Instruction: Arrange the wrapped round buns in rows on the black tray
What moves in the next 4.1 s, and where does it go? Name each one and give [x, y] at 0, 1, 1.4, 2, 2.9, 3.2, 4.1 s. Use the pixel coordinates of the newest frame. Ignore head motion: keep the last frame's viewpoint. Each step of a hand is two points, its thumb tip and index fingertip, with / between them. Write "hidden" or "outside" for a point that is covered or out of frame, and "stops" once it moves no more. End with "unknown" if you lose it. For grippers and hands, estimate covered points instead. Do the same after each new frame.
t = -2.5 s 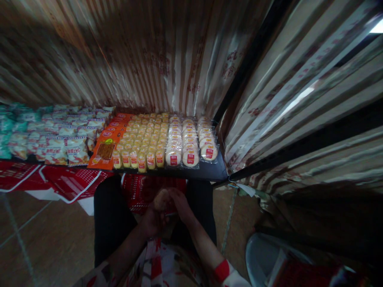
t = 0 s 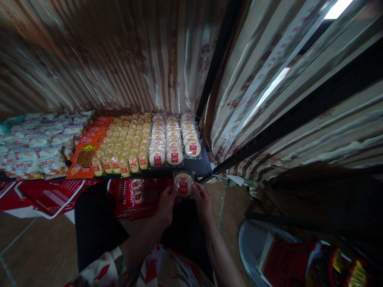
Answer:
wrapped round bun with red label: [183, 185] [192, 172] [193, 168] [194, 160] [194, 156] stops
left hand: [180, 186]/[179, 188] [186, 177]/[185, 174] [184, 174]/[186, 169] [186, 168]/[190, 164] [190, 164]/[190, 158] [190, 163]/[193, 159] [188, 171]/[192, 168]
right hand: [193, 184]/[190, 184] [199, 177]/[200, 171] [197, 175]/[204, 165] [195, 167]/[204, 158] [196, 163]/[202, 155] [196, 163]/[201, 155] [193, 172]/[195, 162]

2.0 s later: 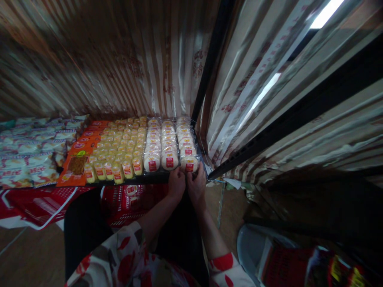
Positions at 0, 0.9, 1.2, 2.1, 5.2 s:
left hand: [181, 174]/[185, 169] [185, 169]/[185, 163] [185, 168]/[188, 164] [183, 176]/[187, 173] [140, 195]/[142, 198]
right hand: [190, 172]/[200, 162] [191, 168]/[198, 160] [191, 168]/[196, 160] [188, 177]/[190, 167] unknown

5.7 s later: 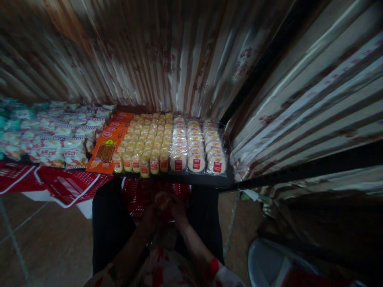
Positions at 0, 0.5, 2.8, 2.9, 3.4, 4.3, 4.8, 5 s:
wrapped round bun with red label: [163, 200] [165, 201] [168, 201] [170, 201] [180, 201] [196, 199] [209, 190] [213, 184]

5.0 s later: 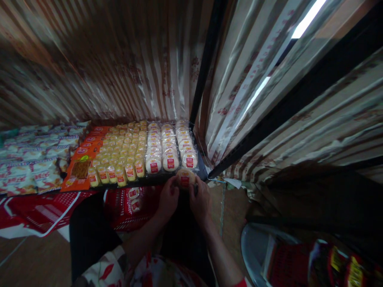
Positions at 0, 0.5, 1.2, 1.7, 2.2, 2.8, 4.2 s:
wrapped round bun with red label: [186, 179] [191, 171] [190, 167] stops
left hand: [176, 188]/[177, 178] [183, 182]/[184, 171] [184, 180]/[188, 170] [185, 182]/[190, 173] [187, 183]/[193, 172] [187, 182]/[191, 172] [180, 196]/[182, 187]
right hand: [192, 184]/[193, 177] [193, 180]/[203, 167] [192, 176]/[199, 165] [193, 177]/[197, 165] [192, 171]/[196, 161] [194, 168]/[196, 159] [180, 189]/[172, 182]

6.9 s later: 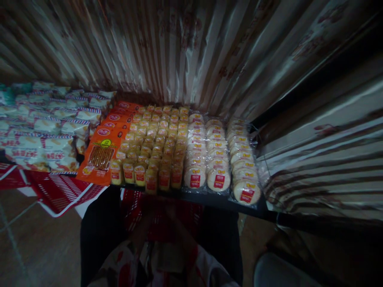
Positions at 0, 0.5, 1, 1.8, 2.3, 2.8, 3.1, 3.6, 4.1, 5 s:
wrapped round bun with red label: hidden [165, 216] [168, 216] [179, 223] [179, 226] [179, 225] [193, 231] [211, 228] [219, 208] [220, 189]

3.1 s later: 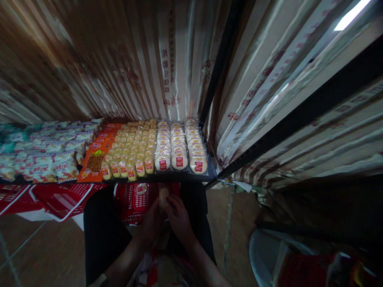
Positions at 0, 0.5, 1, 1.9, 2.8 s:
wrapped round bun with red label: [164, 197] [176, 191] [179, 178] [180, 166] [180, 165]
left hand: [161, 197]/[166, 196] [175, 199]/[172, 193] [174, 183]/[173, 179] [173, 172]/[173, 170] [174, 172]/[172, 165]
right hand: [166, 204]/[165, 198] [177, 198]/[175, 192] [185, 181]/[186, 177] [186, 176]/[189, 165] [184, 179]/[183, 169]

